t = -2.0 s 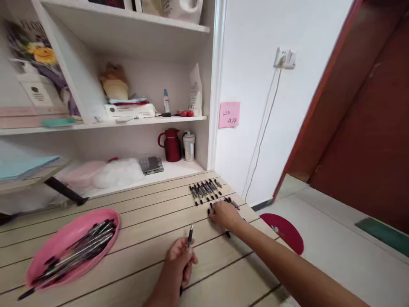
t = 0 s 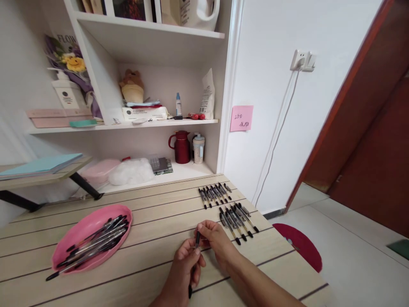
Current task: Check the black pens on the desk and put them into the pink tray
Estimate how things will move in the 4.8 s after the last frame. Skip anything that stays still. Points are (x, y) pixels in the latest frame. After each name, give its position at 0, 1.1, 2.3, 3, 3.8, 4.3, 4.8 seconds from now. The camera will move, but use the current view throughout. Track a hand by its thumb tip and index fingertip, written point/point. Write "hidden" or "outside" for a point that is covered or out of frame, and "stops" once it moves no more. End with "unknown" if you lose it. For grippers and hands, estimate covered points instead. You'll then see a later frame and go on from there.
black gel pen: (195, 255) (191, 256) (191, 254) (194, 254) (225, 239) (234, 228) (236, 228)
left hand: (202, 247)/(203, 245) (202, 247)/(202, 247) (202, 250)/(203, 247) (202, 251)/(204, 247) (217, 230)/(216, 226) (223, 222)/(218, 217) (223, 222)/(219, 216)
right hand: (199, 223)/(199, 233) (198, 225)/(198, 234) (234, 232)/(233, 234) (236, 234)/(236, 235) (244, 233)/(243, 236) (250, 238)/(248, 240) (249, 236)/(249, 240)

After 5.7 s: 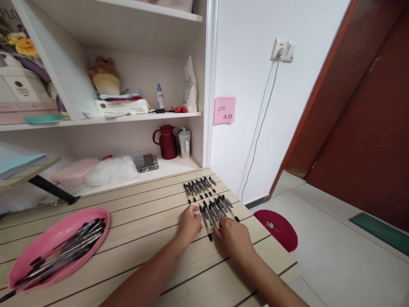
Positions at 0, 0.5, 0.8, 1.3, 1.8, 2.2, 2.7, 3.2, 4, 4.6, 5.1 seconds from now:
black gel pen: (212, 217) (212, 210) (207, 218) (211, 220) (212, 222) (209, 217) (222, 213) (213, 215) (212, 219) stops
left hand: (200, 215)/(200, 210) (201, 213)/(199, 210) (193, 198)/(199, 200) (203, 206)/(208, 207) (208, 208)/(215, 214) (204, 207)/(212, 204) (197, 210)/(202, 210) (201, 231)/(203, 218) (203, 231)/(206, 213) (204, 230)/(205, 213) (106, 223)/(110, 212)
right hand: (217, 227)/(222, 231) (221, 223)/(223, 227) (218, 231)/(220, 235) (220, 241)/(215, 232) (217, 243)/(209, 242) (214, 235)/(210, 238) (231, 224)/(227, 223) (221, 227)/(220, 230) (219, 229)/(218, 231) (226, 229)/(223, 234) (210, 249)/(207, 254)

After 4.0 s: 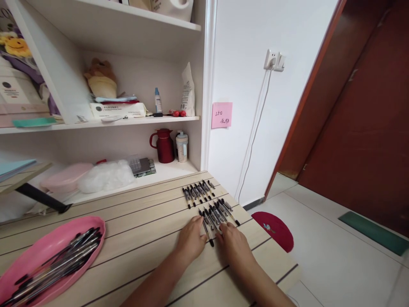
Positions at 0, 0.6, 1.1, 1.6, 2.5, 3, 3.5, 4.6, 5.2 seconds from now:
black gel pen: hidden hidden hidden hidden (155, 244) (171, 250) (166, 263) stops
clear and black pen cap: hidden hidden hidden hidden (163, 226) (175, 227) (185, 215) (201, 216) hidden
left hand: (205, 237)/(207, 218) (206, 236)/(206, 218) (103, 233)/(107, 220) unknown
right hand: (221, 235)/(220, 236) (227, 234)/(225, 240) (213, 256)/(210, 261) (178, 272)/(175, 277) (158, 236)/(157, 234) (173, 224)/(169, 230) (186, 210)/(185, 206) (204, 216)/(206, 218) (211, 235)/(214, 238)

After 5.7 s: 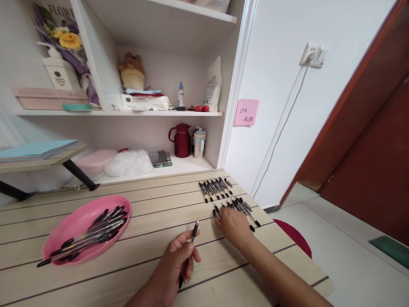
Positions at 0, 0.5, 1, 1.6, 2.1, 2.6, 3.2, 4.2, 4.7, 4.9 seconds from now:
right hand: (219, 217)/(222, 220) (220, 218)/(223, 219) (196, 217)/(200, 226) (196, 217)/(196, 225) (197, 218)/(195, 225) (196, 219)/(194, 226) (213, 206)/(210, 204) (230, 237)/(227, 239) (231, 231)/(232, 234) (230, 230)/(231, 233)

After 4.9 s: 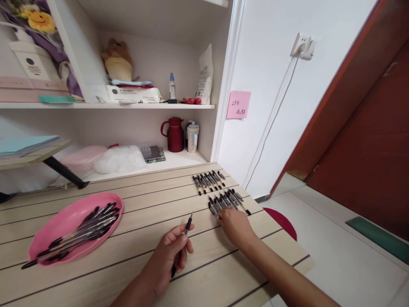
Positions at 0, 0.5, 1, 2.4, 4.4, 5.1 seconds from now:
black gel pen: (182, 243) (182, 242) (196, 242) (215, 216) (213, 218) (213, 218)
left hand: (189, 235)/(192, 226) (189, 236)/(191, 225) (199, 231)/(200, 224) (212, 209)/(206, 200) (88, 210)/(84, 214) (183, 228)/(179, 232)
right hand: (222, 220)/(223, 223) (223, 219)/(223, 220) (232, 224)/(234, 228) (230, 223)/(232, 228) (224, 260)/(228, 269) (177, 211)/(180, 220)

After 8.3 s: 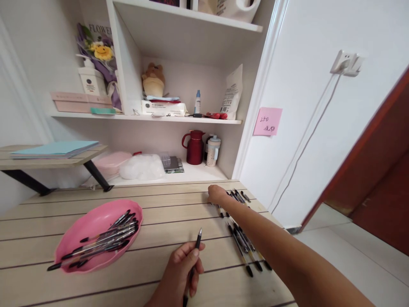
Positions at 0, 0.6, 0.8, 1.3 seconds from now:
right hand: (208, 198)/(209, 194) (220, 205)/(221, 203) (219, 207)/(221, 208) (215, 203)/(216, 201)

